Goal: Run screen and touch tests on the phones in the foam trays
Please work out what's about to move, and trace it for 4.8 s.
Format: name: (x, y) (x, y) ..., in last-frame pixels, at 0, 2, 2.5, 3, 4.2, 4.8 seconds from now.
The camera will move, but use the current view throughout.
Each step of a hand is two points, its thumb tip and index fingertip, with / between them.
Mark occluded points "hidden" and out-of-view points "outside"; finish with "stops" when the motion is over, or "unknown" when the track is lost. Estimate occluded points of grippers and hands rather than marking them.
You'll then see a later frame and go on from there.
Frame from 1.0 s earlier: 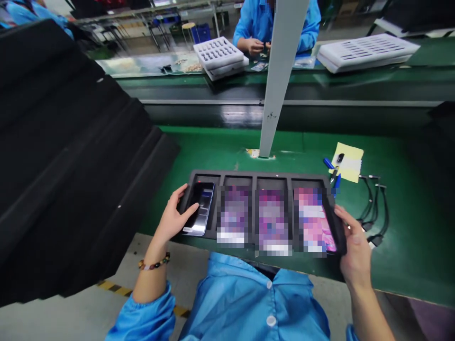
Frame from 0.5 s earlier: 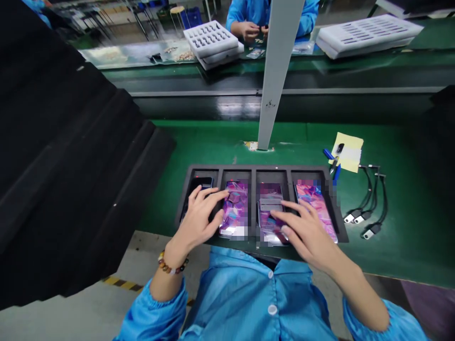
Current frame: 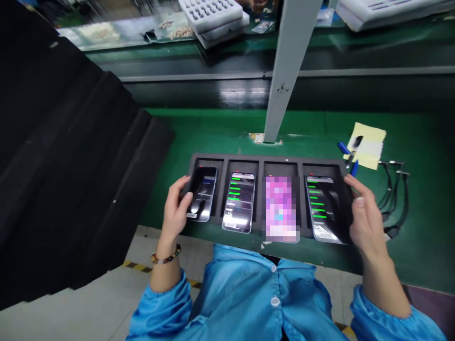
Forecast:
left hand: (192, 193)/(190, 179) (218, 203)/(232, 186) (174, 198)/(186, 195) (179, 193)/(194, 188) (222, 203)/(234, 194) (197, 205)/(204, 207)

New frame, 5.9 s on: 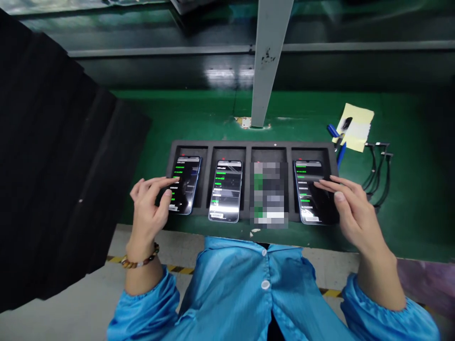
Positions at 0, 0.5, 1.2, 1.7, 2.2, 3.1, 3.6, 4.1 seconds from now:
left hand: (170, 190)/(177, 181) (171, 189)/(176, 181) (153, 207)/(164, 198) (155, 206)/(166, 194) (161, 195)/(168, 188) (211, 206)/(218, 198) (261, 198)/(259, 176) (269, 200)/(259, 168)
right hand: (334, 195)/(318, 183) (335, 224)/(319, 211) (245, 231)/(225, 218) (323, 204)/(309, 187) (298, 224)/(282, 210) (306, 223)/(287, 213) (323, 184)/(308, 173) (308, 177)/(294, 166)

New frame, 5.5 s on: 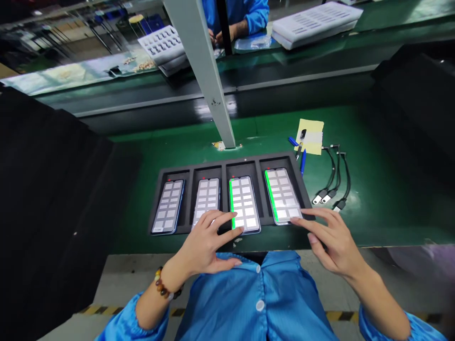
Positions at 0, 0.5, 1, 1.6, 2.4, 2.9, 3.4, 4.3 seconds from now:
left hand: (241, 261)/(243, 229) (259, 263)/(260, 227) (257, 234)/(256, 200) (254, 200)/(250, 176) (245, 201)/(238, 179) (252, 220)/(246, 195) (253, 262)/(251, 226) (243, 245)/(238, 219)
right hand: (312, 234)/(295, 220) (320, 229)/(304, 215) (308, 203)/(295, 190) (295, 177)/(283, 166) (287, 177)/(276, 167) (292, 198)/(278, 184) (306, 236)/(288, 216) (296, 229)/(279, 211)

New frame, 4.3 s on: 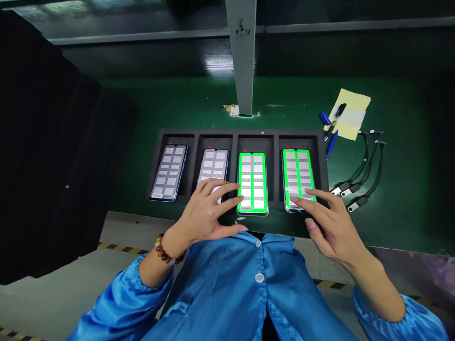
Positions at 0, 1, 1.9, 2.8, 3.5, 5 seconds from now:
left hand: (247, 227)/(244, 199) (261, 229)/(259, 196) (261, 214)/(258, 188) (250, 203)/(246, 181) (253, 196)/(247, 174) (262, 187)/(254, 162)
right hand: (307, 220)/(294, 199) (322, 212)/(307, 193) (326, 201)/(313, 182) (309, 192)/(297, 173) (310, 185)/(299, 168) (296, 173)/(284, 157)

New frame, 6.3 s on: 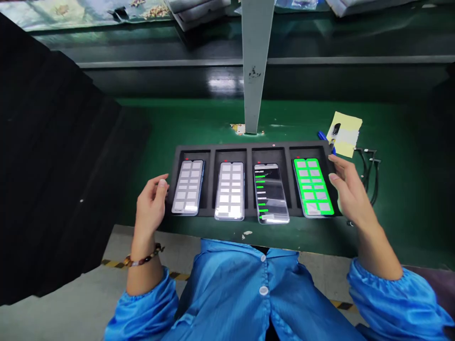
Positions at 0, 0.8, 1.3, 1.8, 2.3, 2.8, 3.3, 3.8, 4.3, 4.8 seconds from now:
left hand: (166, 179)/(170, 176) (181, 136)/(185, 146) (177, 127)/(183, 137) (181, 123)/(183, 131) (181, 125)/(188, 136) stops
right hand: (329, 176)/(328, 156) (335, 223)/(323, 209) (446, 208)/outside (310, 187)/(302, 173) (233, 173)/(224, 166) (233, 202)/(218, 190) (232, 240)/(211, 219) (254, 237)/(240, 215) (253, 223)/(239, 199) (249, 187)/(242, 173)

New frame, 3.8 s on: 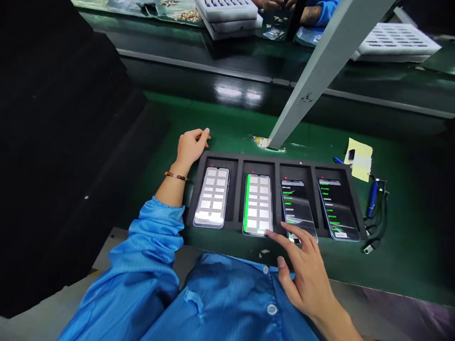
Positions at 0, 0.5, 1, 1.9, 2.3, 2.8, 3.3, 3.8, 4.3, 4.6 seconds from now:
right hand: (283, 259)/(270, 233) (282, 242)/(270, 216) (276, 203)/(268, 188) (273, 188)/(260, 176) (272, 214)/(256, 197) (281, 257)/(259, 237) (290, 246)/(272, 229) (263, 241)/(244, 222) (260, 225)/(245, 205) (279, 221)/(266, 203)

